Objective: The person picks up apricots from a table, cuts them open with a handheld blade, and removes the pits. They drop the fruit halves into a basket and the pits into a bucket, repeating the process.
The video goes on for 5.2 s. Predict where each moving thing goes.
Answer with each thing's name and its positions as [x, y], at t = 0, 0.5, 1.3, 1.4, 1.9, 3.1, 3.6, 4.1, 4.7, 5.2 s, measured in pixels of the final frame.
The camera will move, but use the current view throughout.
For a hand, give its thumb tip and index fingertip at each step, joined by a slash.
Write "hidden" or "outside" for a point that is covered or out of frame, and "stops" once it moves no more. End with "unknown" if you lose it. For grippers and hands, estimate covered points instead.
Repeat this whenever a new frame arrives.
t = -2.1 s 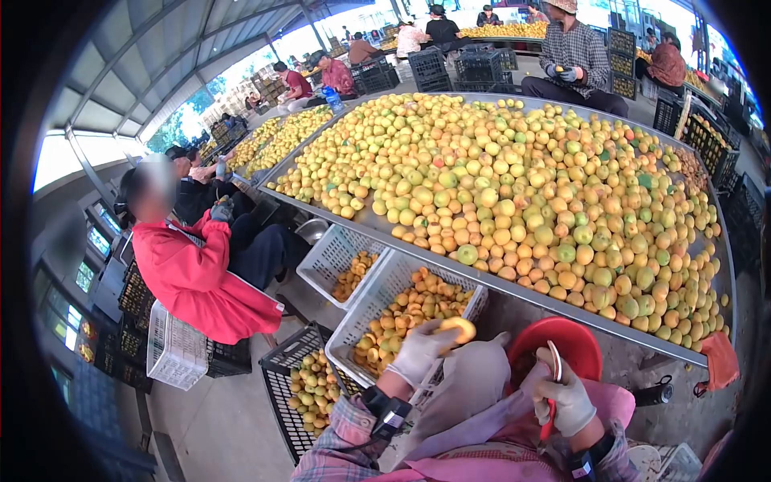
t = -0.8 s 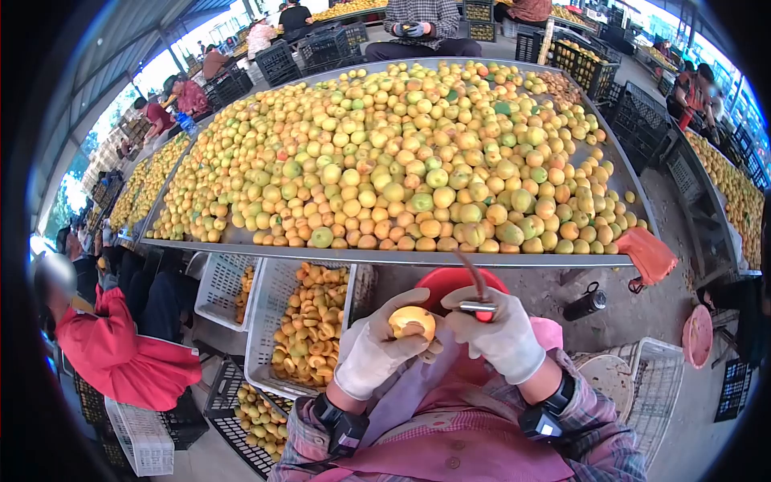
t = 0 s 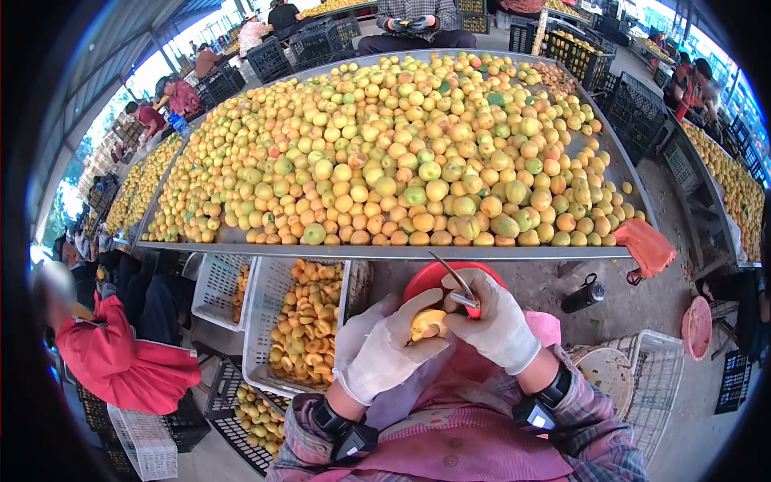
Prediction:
red-handled curved knife: [465, 296] [471, 306] [532, 281] [542, 281] [517, 324] [493, 267] [470, 290] [475, 301] [464, 292] [436, 308]
yellow apricot half: [429, 325] [433, 334] [433, 322] [437, 322] [437, 323] [448, 340] [445, 334] [449, 354] [415, 305] [386, 301]
left hand: [444, 340]/[435, 295] [445, 349]/[444, 301] [451, 340]/[449, 313] [456, 340]/[453, 315] [462, 335]/[453, 317] [467, 357]/[455, 335] [465, 343]/[457, 324] [464, 371]/[465, 356] [409, 297]/[420, 286] [416, 299]/[412, 287]
right hand: [451, 317]/[450, 287] [456, 330]/[446, 298] [513, 259]/[503, 251] [515, 257]/[503, 247] [472, 298]/[466, 284] [481, 255]/[461, 262] [437, 280]/[426, 283] [446, 312]/[436, 320] [443, 287]/[433, 288] [416, 312]/[412, 309]

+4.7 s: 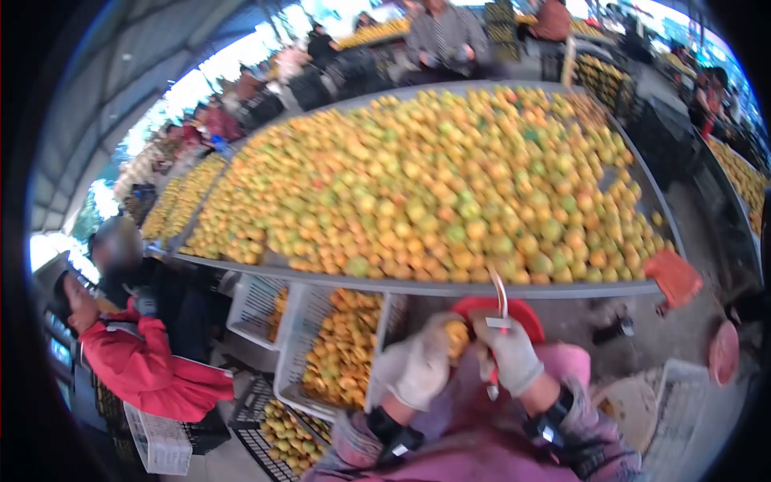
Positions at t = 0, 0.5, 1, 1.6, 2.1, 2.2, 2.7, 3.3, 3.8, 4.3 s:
red-handled curved knife: [499, 328] [473, 342] [483, 340] [536, 309] [606, 224] [601, 202] [583, 178] [580, 175] [531, 225] [556, 220]
yellow apricot half: [454, 339] [427, 334] [404, 329] hidden hidden hidden hidden hidden hidden hidden
left hand: [449, 332]/[460, 322] [455, 334]/[452, 322] [414, 325]/[411, 319] [365, 324]/[365, 320] [429, 299]/[440, 303] [433, 298]/[444, 301] [446, 295]/[451, 297] [449, 300]/[456, 300] [449, 309]/[459, 311] [445, 309]/[456, 313]
right hand: [480, 323]/[471, 324] [454, 345]/[451, 342] [466, 344]/[462, 330] [520, 305]/[516, 306] [591, 225]/[592, 226] [592, 207]/[595, 204] [574, 190]/[579, 173] [573, 185]/[572, 165] [525, 227]/[526, 209] [540, 221]/[545, 211]

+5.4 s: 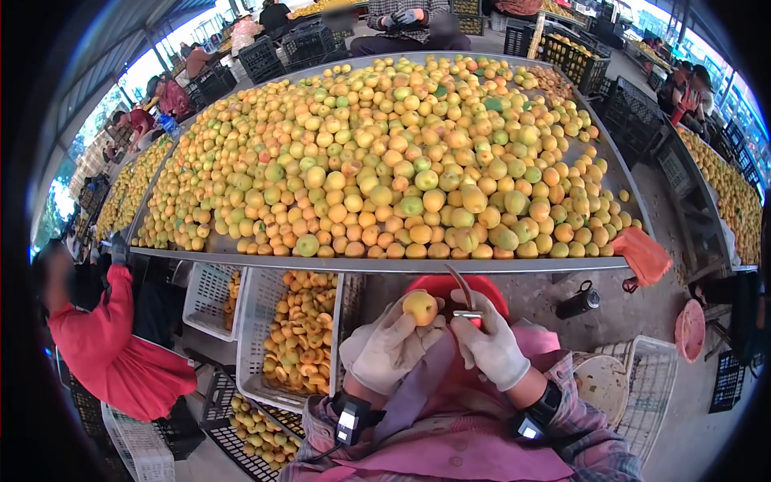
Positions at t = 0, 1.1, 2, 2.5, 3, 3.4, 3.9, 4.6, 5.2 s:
red-handled curved knife: [471, 315] [476, 318] [472, 334] [467, 337] [468, 334] [473, 337] [474, 333] [468, 334] [478, 341]
yellow apricot with a red blush: [419, 307] [436, 328] [440, 324] [442, 326] [446, 323] [451, 324] [452, 318] [447, 317] [454, 322]
left hand: [408, 315]/[425, 293] [445, 347]/[435, 306] [431, 336]/[447, 308] [437, 338]/[447, 307] [453, 340]/[455, 307] [458, 336]/[457, 308] [462, 329]/[455, 303] [464, 336]/[450, 300] [465, 342]/[451, 303]
right hand: [455, 322]/[455, 300] [460, 336]/[449, 304] [467, 343]/[459, 312] [460, 349]/[467, 305] [460, 346]/[467, 298] [465, 347]/[469, 297] [461, 341]/[475, 291] [456, 343]/[470, 292] [463, 349]/[472, 299]

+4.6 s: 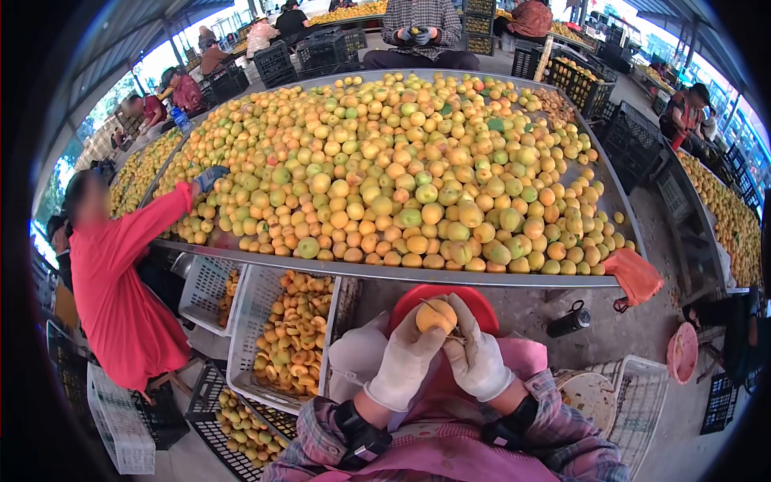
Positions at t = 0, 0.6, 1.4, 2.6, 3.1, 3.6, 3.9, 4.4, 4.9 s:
red-handled curved knife: [455, 336] [464, 343] [461, 338] [456, 338] hidden hidden hidden [443, 359] [508, 324]
yellow apricot with a red blush: [436, 318] [442, 323] [436, 321] [431, 321] [422, 323] [428, 348] [427, 361] [424, 351] [422, 340]
left hand: [450, 335]/[439, 303] [451, 341]/[440, 306] [454, 344]/[433, 306] [446, 339]/[426, 303] [438, 331]/[420, 303] [442, 356]/[430, 333] [443, 369]/[438, 344] [432, 359]/[436, 349] [413, 345]/[427, 314]
right hand: [443, 345]/[460, 297] [450, 350]/[460, 303] [447, 348]/[454, 298] [442, 349]/[451, 300] [437, 346]/[442, 306] [436, 378]/[416, 333] [436, 388]/[415, 344] [428, 379]/[423, 335] [521, 286]/[499, 274]

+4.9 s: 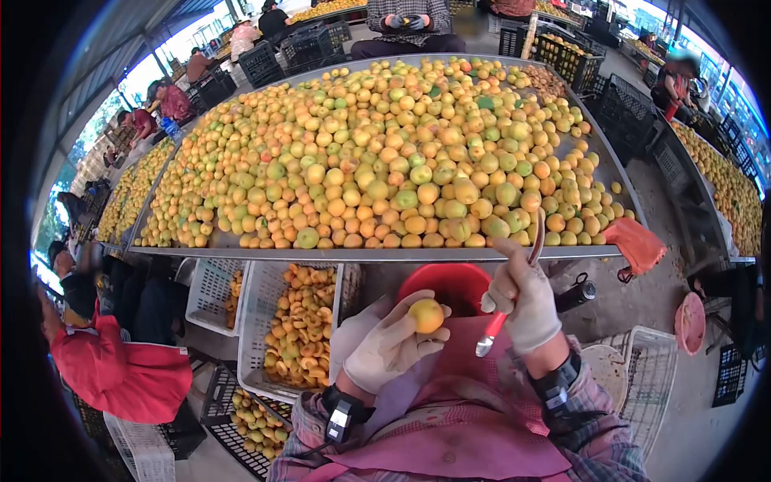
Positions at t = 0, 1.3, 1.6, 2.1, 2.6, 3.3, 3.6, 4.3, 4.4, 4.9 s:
red-handled curved knife: [511, 293] [539, 285] [520, 293] [474, 327] [446, 361] [502, 289] [460, 321] [483, 300] [507, 284] [448, 307]
yellow apricot with a red blush: [425, 316] [447, 343] [451, 345] [448, 354] [449, 351] [451, 347] [440, 348] [433, 331] [439, 327] [409, 310]
left hand: [416, 321]/[429, 290] [435, 322]/[463, 327] [447, 323]/[466, 327] [457, 366]/[462, 335] [449, 343]/[452, 333] [449, 336]/[456, 327] [447, 353]/[448, 327] [425, 314]/[446, 301] [425, 310]/[450, 303] [421, 321]/[406, 297]
right hand: [520, 253]/[497, 244] [509, 265]/[497, 254] [484, 273]/[469, 271] [438, 330]/[427, 321] [427, 363]/[413, 354] [467, 291]/[455, 291] [430, 321]/[416, 316] [441, 291]/[436, 280] [458, 273]/[452, 265] [427, 305]/[418, 299]

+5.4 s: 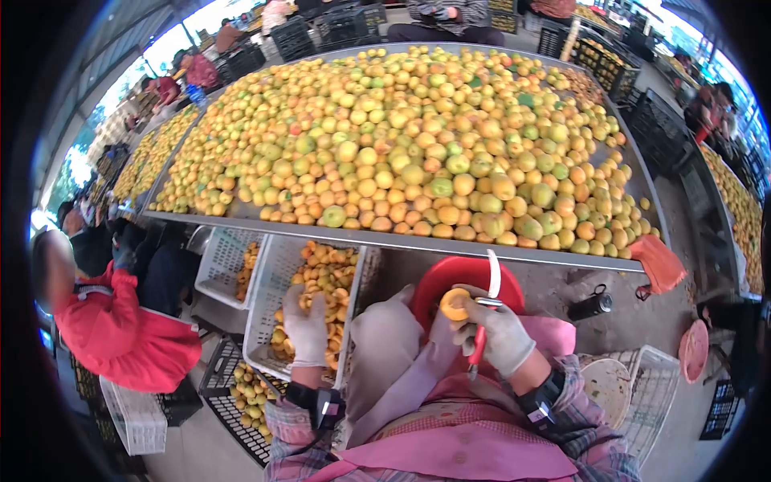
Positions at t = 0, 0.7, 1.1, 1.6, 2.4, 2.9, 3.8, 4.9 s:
red-handled curved knife: [487, 310] [560, 293] [548, 314] [530, 298] [541, 282] [476, 296] [519, 268] [498, 225]
yellow apricot with a red blush: [455, 304] [458, 319] [463, 323] [462, 330] [468, 327] [462, 293] [338, 293] hidden
left hand: [324, 298]/[310, 287] [476, 331]/[471, 305] [490, 336]/[481, 320] [486, 341]/[478, 324] [489, 352]/[479, 321] [468, 306]/[460, 278] [320, 281]/[339, 295] [405, 254]/[414, 245]
right hand: [469, 301]/[455, 294] [532, 276]/[520, 265] [515, 289]/[510, 275] [501, 273]/[483, 272] [551, 249]/[537, 248] [458, 298]/[455, 293] [502, 265]/[499, 272] [483, 212]/[473, 224]

